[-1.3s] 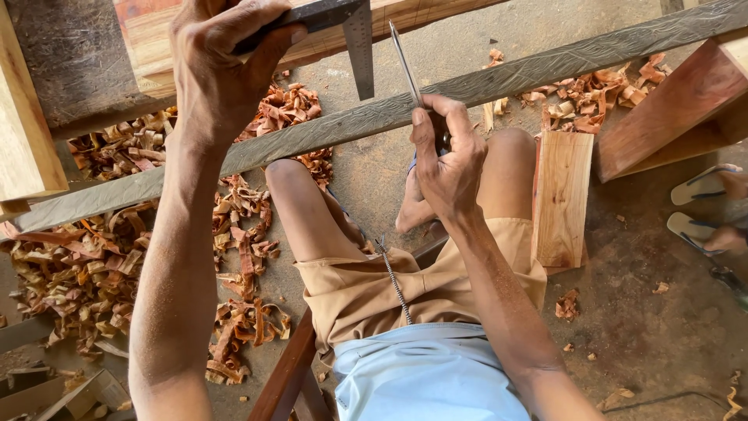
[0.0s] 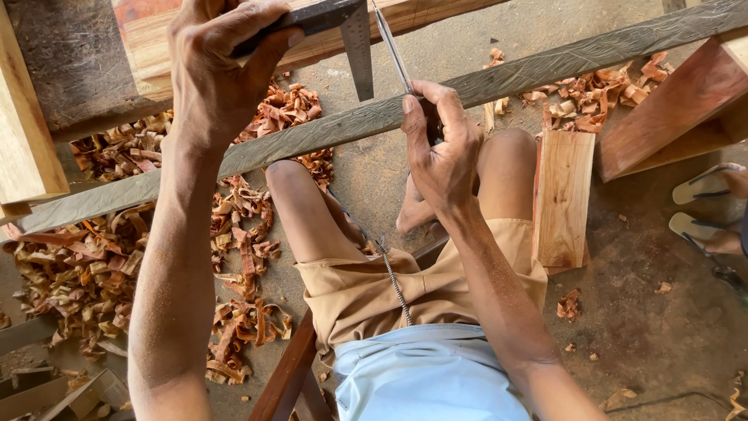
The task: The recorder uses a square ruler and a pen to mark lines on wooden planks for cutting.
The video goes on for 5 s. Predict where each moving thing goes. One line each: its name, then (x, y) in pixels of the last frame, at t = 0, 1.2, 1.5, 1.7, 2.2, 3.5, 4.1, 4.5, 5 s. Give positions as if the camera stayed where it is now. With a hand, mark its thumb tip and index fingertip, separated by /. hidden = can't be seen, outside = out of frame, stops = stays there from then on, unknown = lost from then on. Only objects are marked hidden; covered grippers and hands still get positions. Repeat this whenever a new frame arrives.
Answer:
metal try square with black handle: (345, 16) (321, 20) (310, 23) (307, 23) (312, 22) stops
slim silver pen: (396, 56) (424, 131) (418, 129) (415, 127) (409, 128) (391, 74) (379, 64) (373, 62) (392, 111)
left hand: (293, 37)/(283, 13) (262, 45)/(256, 24) (257, 39)/(245, 23) (242, 46)/(241, 23) (249, 44)/(242, 24) (255, 47)/(245, 23) (262, 43)/(247, 23) (257, 47)/(249, 24) (253, 45)/(247, 21)
right hand: (406, 102)/(411, 88) (428, 153)/(432, 148) (428, 155)/(434, 147) (428, 153)/(432, 147) (421, 154)/(426, 147) (402, 118)/(409, 105) (391, 110)/(399, 98) (385, 104)/(391, 92) (403, 138)/(403, 131)

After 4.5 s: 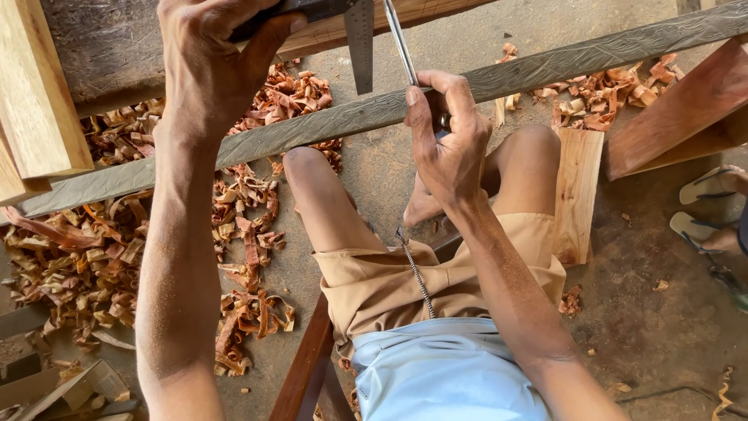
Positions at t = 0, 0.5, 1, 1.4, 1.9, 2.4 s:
metal try square with black handle: (349, 8) (350, 8) (333, 9) (342, 8) stops
slim silver pen: (402, 49) (408, 102) (423, 119) (418, 114) (418, 96) (407, 54)
left hand: (292, 24)/(286, 0) (287, 22)/outside (274, 22)/(265, 1) (286, 18)/(276, 0) stops
right hand: (411, 91)/(416, 80) (417, 129)/(417, 123) (435, 145)/(439, 138) (428, 141)/(431, 133) (428, 130)/(433, 122) (418, 104)/(425, 90)

